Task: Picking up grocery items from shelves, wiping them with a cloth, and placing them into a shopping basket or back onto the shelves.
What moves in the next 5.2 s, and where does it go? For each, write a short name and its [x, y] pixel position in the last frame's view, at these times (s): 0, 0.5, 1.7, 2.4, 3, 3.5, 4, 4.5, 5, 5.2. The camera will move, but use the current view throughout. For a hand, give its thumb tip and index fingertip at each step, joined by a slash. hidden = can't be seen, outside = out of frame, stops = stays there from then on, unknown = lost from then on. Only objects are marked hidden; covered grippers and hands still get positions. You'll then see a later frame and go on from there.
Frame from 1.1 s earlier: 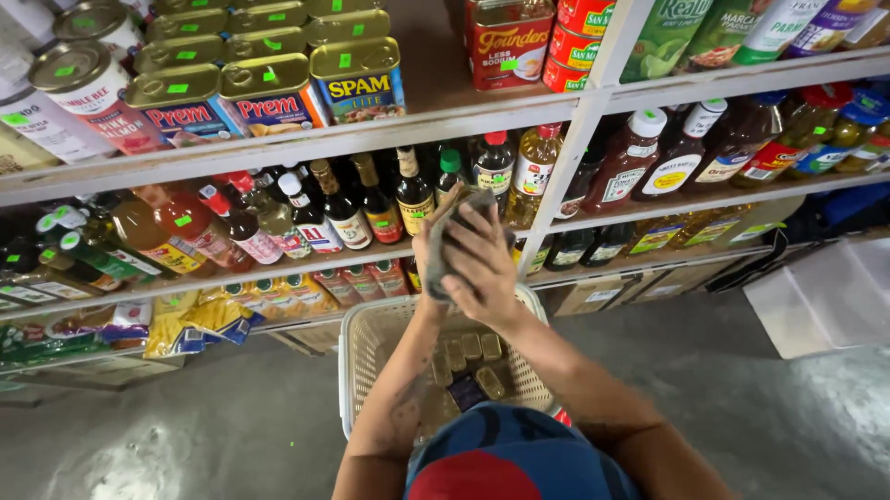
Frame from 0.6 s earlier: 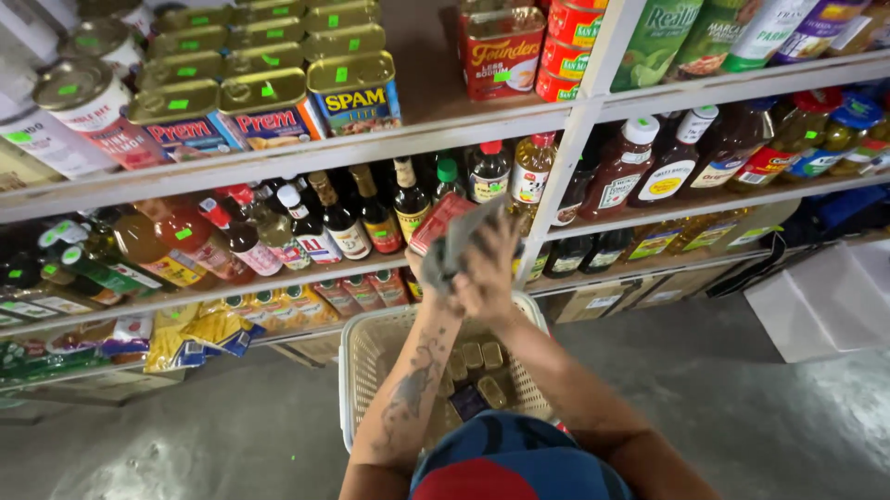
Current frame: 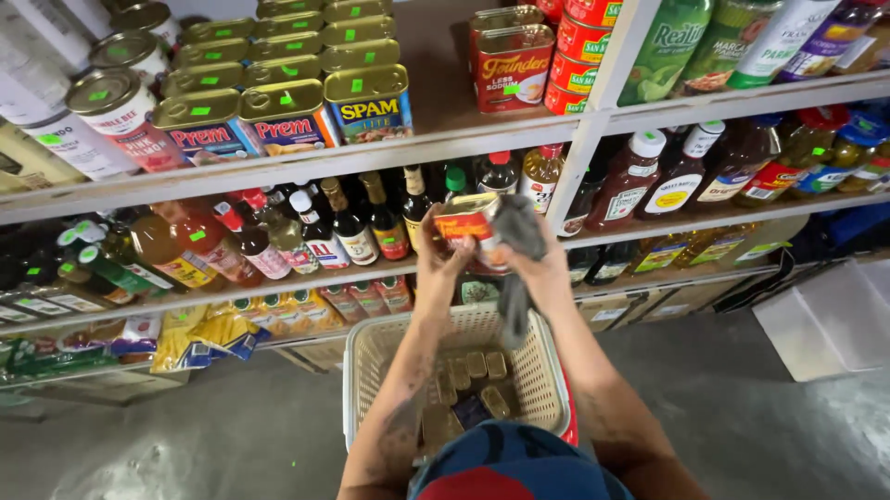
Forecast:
red Founders meat can: [470, 232] [456, 246] [514, 56] [513, 65] [508, 68] [513, 62] [515, 60] [514, 60] [506, 58] [506, 60]
gray cloth: [516, 257] [461, 255] [612, 135] stops
red Founders meat can: [513, 71] [513, 71] [513, 71] [513, 71] [510, 13] [513, 14] [520, 11] [524, 3] [502, 10] [501, 8]
red Founders meat can: [502, 24] [502, 24] [502, 24] [502, 24] outside outside outside outside outside outside
left hand: [471, 233]/[441, 206] [489, 267]/[455, 227] [506, 101]/[475, 28] [505, 101]/[475, 23] [507, 93]/[470, 19] [529, 98]/[492, 10] [500, 59]/[506, 4] [485, 71]/outside [490, 88]/[465, 70] [470, 92]/[465, 83]
right hand: [485, 244]/[513, 203] [452, 269]/[450, 234] [524, 92]/[558, 49] [525, 94]/[549, 43] [526, 93]/[546, 40] [524, 94]/[543, 46] [529, 89]/[544, 42] [531, 94]/[547, 41] [530, 95]/[547, 55] [528, 96]/[544, 58]

